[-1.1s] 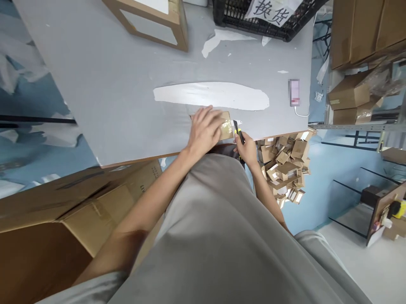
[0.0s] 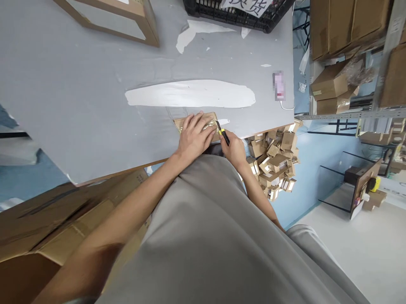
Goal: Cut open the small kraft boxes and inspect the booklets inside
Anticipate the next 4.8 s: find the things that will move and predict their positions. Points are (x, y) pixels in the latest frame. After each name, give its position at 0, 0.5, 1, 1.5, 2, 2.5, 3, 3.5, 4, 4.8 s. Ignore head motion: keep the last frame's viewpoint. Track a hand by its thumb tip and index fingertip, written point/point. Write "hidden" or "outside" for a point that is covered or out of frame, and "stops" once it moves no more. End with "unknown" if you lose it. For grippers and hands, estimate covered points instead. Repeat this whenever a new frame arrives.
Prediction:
small taped kraft box: (197, 129) (197, 129) (194, 131) (177, 137) (204, 130) (206, 129) (204, 128) (201, 129) (207, 127) (189, 134)
yellow and black utility knife: (223, 133) (221, 130) (225, 143) (214, 131) (233, 130) (201, 135) (200, 132) (199, 129) (244, 117) (233, 123)
left hand: (215, 133)/(219, 128) (215, 133)/(219, 127) (210, 136)/(214, 129) (165, 149)/(165, 134) (185, 140)/(184, 131) (189, 140)/(186, 127) (190, 141)/(186, 126) (190, 140)/(187, 125) (189, 137)/(183, 126) (167, 137)/(155, 130)
right hand: (221, 135)/(217, 132) (220, 135)/(221, 135) (222, 144)/(222, 146) (203, 126)/(210, 132) (225, 126)/(228, 130) (201, 138)/(200, 134) (199, 136)/(200, 132) (203, 128)/(201, 129) (239, 120)/(236, 120) (221, 125)/(227, 125)

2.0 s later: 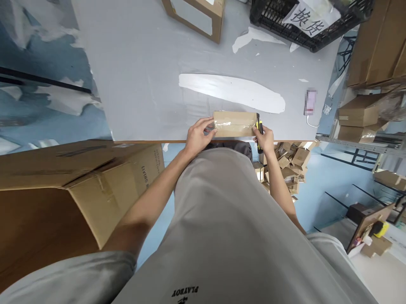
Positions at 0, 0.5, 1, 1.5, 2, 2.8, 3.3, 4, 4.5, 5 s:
small taped kraft box: (235, 124) (237, 123) (235, 123) (232, 123) (237, 123) (219, 125) (218, 122) (229, 124) stops
yellow and black utility knife: (259, 131) (231, 128) (231, 125) (231, 122) (272, 122) (259, 125) (249, 123) (250, 120) (223, 135) (217, 133)
left hand: (217, 129)/(217, 121) (221, 130)/(220, 117) (220, 130)/(220, 117) (220, 130)/(221, 116) (220, 127)/(217, 116) (202, 122)/(192, 113) (195, 123)/(189, 112) (208, 114)/(209, 110) (216, 117)/(213, 112) (214, 117)/(214, 114)
right hand: (254, 126)/(254, 130) (231, 131)/(230, 127) (230, 128)/(230, 125) (236, 122)/(232, 123) (267, 124)/(263, 123) (249, 124)/(253, 126) (236, 120)/(242, 124) (244, 122)/(247, 122) (223, 138)/(221, 135) (217, 136)/(218, 135)

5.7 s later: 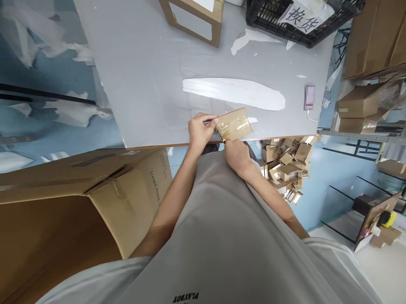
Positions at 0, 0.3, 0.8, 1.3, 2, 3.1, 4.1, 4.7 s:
small taped kraft box: (233, 125) (232, 125) (231, 122) (229, 122) (227, 119) (226, 122) (227, 124) (229, 125)
yellow and black utility knife: (225, 141) (245, 136) (256, 126) (253, 123) (250, 122) (251, 124) (251, 128) hidden
left hand: (216, 120)/(218, 117) (215, 118)/(217, 115) (244, 127)/(245, 124) (243, 127)/(242, 126) (241, 127)/(242, 124) (237, 129)/(237, 127) (238, 131)/(239, 129) (238, 133)/(240, 130)
right hand: (230, 146)/(226, 147) (243, 140)/(243, 138) (254, 131)/(250, 128) (251, 127)/(246, 127) (250, 128)/(247, 128) (249, 130)/(246, 126) (251, 132)/(248, 134) unknown

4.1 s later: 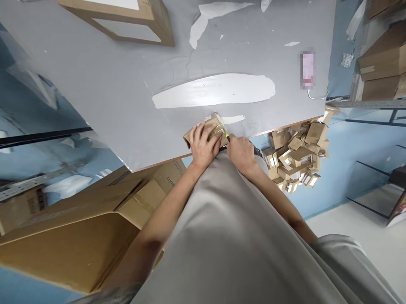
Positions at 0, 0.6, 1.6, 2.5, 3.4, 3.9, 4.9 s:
small taped kraft box: (206, 133) (209, 137) (213, 135) (214, 130) (194, 129) (203, 127) (190, 135)
yellow and black utility knife: (228, 137) hidden (226, 131) (261, 99) (262, 107) stops
left hand: (220, 139)/(221, 135) (221, 140)/(222, 136) (220, 139)/(221, 136) (206, 140)/(182, 126) (180, 140)/(155, 130) unknown

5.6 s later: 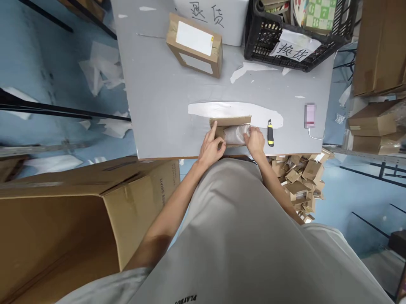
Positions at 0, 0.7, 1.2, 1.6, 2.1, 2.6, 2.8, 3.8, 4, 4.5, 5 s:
small taped kraft box: (230, 132) (234, 134) (234, 146) (258, 157) stops
colorful booklet with pink back: hidden hidden (230, 135) (247, 120) (244, 120) (230, 115) (212, 114) (247, 125) (246, 125) (264, 121) (263, 122)
translucent white wrapping sleeve: (237, 134) (233, 136) (231, 134) (253, 124) (257, 127) (256, 128) (250, 120) hidden hidden hidden hidden
left hand: (228, 143)/(225, 146) (228, 141)/(226, 131) (226, 145)/(213, 125) (230, 134)/(230, 130) (247, 130)/(237, 122) (222, 115)/(220, 108) (201, 111)/(200, 106) (244, 136)/(239, 130) (240, 135)/(237, 132) (256, 145)/(255, 138) (244, 135)/(240, 129)
right hand: (246, 134)/(247, 130) (234, 136)/(232, 130) (243, 134)/(241, 131) (266, 130)/(276, 119) (261, 143)/(266, 128) (263, 135)/(258, 134) (268, 120)/(265, 119) (261, 125)/(256, 121) (263, 128)/(261, 118) (271, 130)/(259, 127) (275, 129)/(261, 121)

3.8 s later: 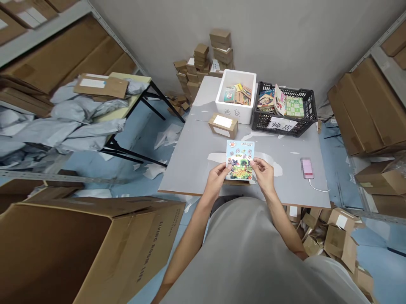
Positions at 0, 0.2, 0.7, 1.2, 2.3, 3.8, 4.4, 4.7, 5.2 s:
colorful booklet with pink back: (240, 160) (239, 160) (247, 156) (248, 158) (243, 159) (244, 151) (249, 158) (249, 158) (245, 166)
left hand: (233, 164)/(235, 164) (231, 164)/(233, 166) (240, 170)/(242, 167) (233, 163)/(234, 162) (233, 165)/(233, 165) (237, 160)/(236, 161) (239, 160)/(235, 156) (236, 161)/(234, 161) (232, 162)/(233, 162)
right hand: (249, 161)/(249, 161) (250, 163)/(251, 157) (252, 161)/(247, 163) (254, 160)/(249, 158) (252, 164)/(247, 168) (250, 165)/(248, 156) (259, 163)/(249, 164) stops

